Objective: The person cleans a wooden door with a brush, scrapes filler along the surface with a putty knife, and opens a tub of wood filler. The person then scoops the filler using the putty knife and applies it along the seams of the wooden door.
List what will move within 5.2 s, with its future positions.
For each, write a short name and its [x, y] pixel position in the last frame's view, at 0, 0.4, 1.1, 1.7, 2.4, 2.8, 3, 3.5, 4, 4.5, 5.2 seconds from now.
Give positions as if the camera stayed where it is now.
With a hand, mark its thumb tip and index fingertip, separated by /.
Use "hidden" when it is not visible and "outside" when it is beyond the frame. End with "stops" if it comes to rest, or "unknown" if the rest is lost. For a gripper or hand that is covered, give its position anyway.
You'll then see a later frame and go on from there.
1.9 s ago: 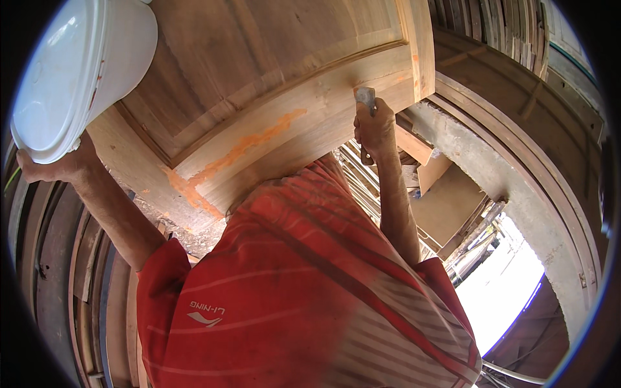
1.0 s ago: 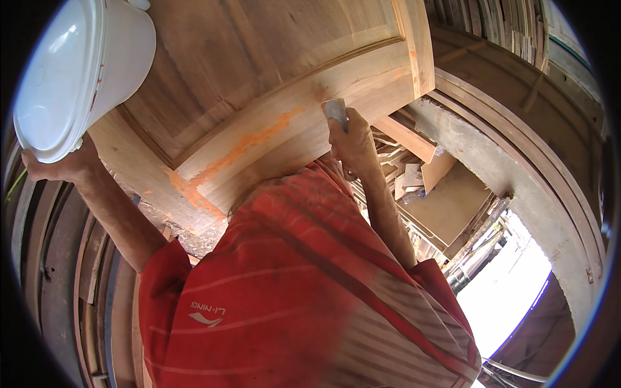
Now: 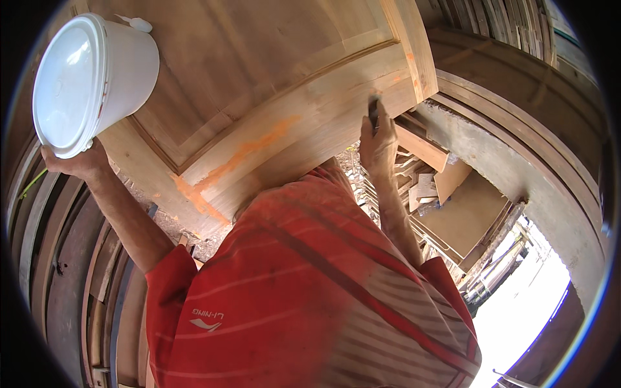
metal putty knife with wooden handle: [375, 118] [393, 83] [352, 106] [398, 81] [393, 58] [375, 88] [355, 142] [348, 98] [358, 135] [376, 95] [399, 66]
left hand: [64, 133]/[48, 113] [47, 139]/[55, 106] [42, 141]/[53, 103] [40, 148]/[47, 127] [42, 148]/[50, 126] [45, 142]/[52, 121] [47, 136]/[54, 117] [51, 127]/[59, 107] [46, 150]/[51, 134] [37, 168]/[39, 166] [44, 156]/[57, 165]
right hand: [366, 119]/[379, 101] [385, 83]/[391, 70] [363, 115]/[347, 97] [401, 87]/[395, 73] [392, 68]/[384, 51] [372, 97]/[366, 82] [354, 137]/[352, 123] [347, 101]/[351, 85] [355, 145]/[355, 123] [376, 108]/[379, 85] [400, 77]/[403, 57]

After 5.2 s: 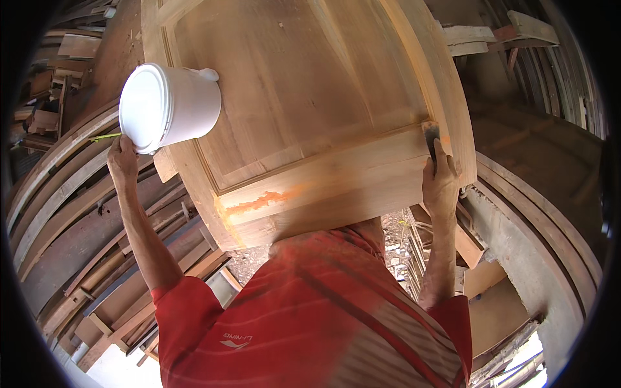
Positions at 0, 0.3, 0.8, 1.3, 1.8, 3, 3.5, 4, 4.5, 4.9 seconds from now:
metal putty knife with wooden handle: [433, 150] [390, 159] [206, 99] [169, 100] [159, 114] [192, 80] [210, 88] [196, 89] [345, 152] [450, 170]
round white plastic tub lid: [145, 108] [148, 109] [172, 109] [168, 92] [119, 125] [123, 93] [128, 91] [125, 94] [149, 101] [145, 101]
left hand: [123, 136]/[131, 147] [128, 135]/[129, 135] [173, 121]/[131, 94] [173, 127]/[131, 90] [112, 142]/[116, 111] [140, 132]/[113, 105] [141, 129]/[116, 103] [130, 128]/[128, 106] [158, 129]/[133, 98] [143, 80]/[124, 75]
right hand: [432, 162]/[438, 141] [393, 170]/[397, 144] [203, 104]/[206, 102] [157, 92]/[161, 89] [160, 109]/[168, 104] [188, 86]/[201, 89] [203, 94]/[215, 99] [188, 96]/[202, 103] [347, 144]/[343, 155] [446, 176]/[448, 170]

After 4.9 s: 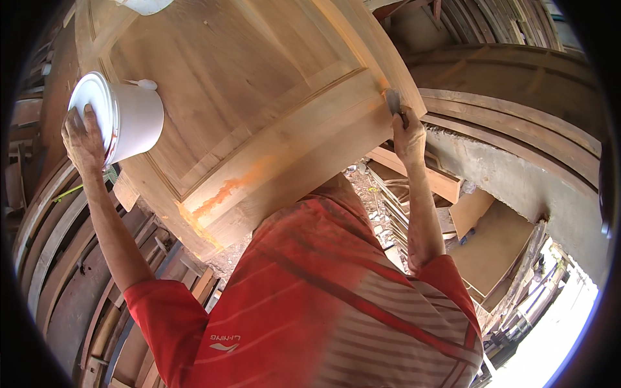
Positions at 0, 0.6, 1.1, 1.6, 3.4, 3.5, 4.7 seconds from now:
metal putty knife with wooden handle: [398, 110] [384, 115] [384, 107] [363, 120] [334, 138] [334, 140] [339, 134]
left hand: [89, 104]/[71, 107] [80, 97]/[70, 99] [68, 140]/[68, 137] [70, 138]/[76, 143] [71, 134]/[75, 142] stops
right hand: [395, 116]/[395, 111] [388, 122]/[385, 103] [385, 118]/[384, 99] [368, 132]/[365, 110] [337, 151]/[337, 127] [336, 153]/[336, 129] [340, 146]/[340, 121]

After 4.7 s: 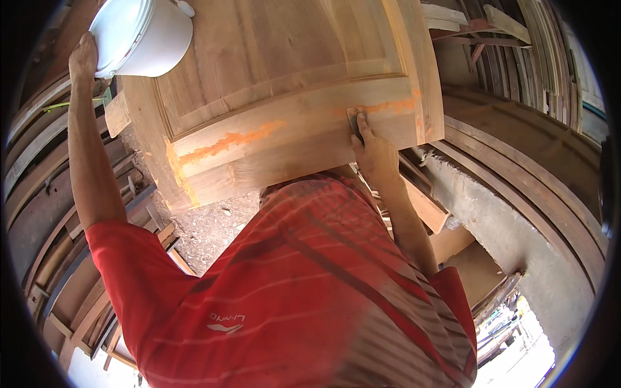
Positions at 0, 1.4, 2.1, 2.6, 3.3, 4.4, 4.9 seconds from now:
metal putty knife with wooden handle: [357, 127] [440, 117] [410, 135] [412, 126] [397, 131] [406, 146] [386, 155]
left hand: [89, 34]/[90, 43] [84, 41]/[89, 50] [83, 42]/[88, 53] [82, 44]/[88, 53] [84, 40]/[90, 52] [81, 41]/[87, 49] [83, 35]/[87, 44]
right hand: [355, 138]/[363, 116] [448, 124]/[441, 114] [411, 142]/[412, 126] [407, 137]/[416, 118] [396, 132]/[410, 122] [407, 147]/[409, 133] [378, 163]/[394, 148]

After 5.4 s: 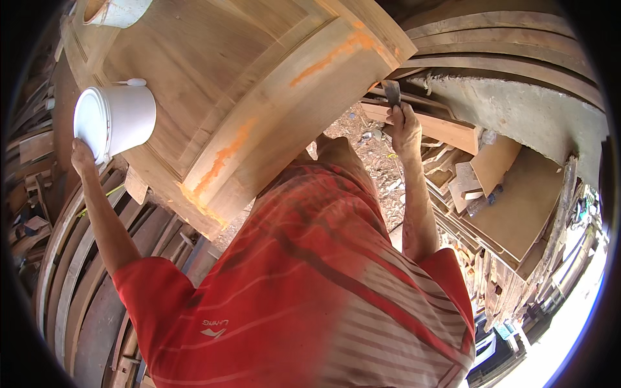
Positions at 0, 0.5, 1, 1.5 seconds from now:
metal putty knife with wooden handle: [394, 101] [374, 104] [411, 61] [400, 67]
right hand: [397, 110]/[394, 109] [377, 109]/[375, 115] [413, 68]/[413, 64] [410, 79]/[404, 61]

